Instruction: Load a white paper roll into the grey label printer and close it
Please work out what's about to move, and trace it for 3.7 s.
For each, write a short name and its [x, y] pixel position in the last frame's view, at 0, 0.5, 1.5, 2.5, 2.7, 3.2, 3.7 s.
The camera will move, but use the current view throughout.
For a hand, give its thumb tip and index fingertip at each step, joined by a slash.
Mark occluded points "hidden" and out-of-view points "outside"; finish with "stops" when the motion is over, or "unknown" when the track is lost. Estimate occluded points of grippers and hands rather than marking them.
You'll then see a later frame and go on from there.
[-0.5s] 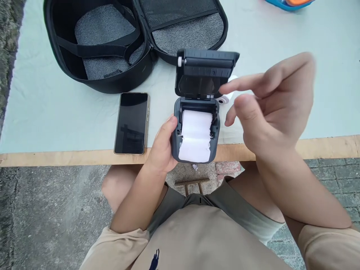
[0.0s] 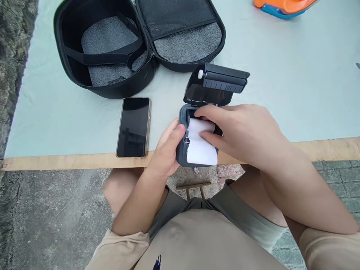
thin white paper roll with black core: [201, 135] [219, 123] [266, 90] [266, 90] [266, 90] [266, 90] hidden
thick white paper roll: [227, 94] [227, 94] [230, 90] [226, 108] [222, 108] [227, 102] [220, 116]
left hand: [181, 121]/[195, 120] [170, 120]/[191, 119] [170, 119]/[190, 117] [171, 116]/[194, 117] [169, 118]/[193, 118] [171, 118]/[195, 117] [176, 120]/[193, 117]

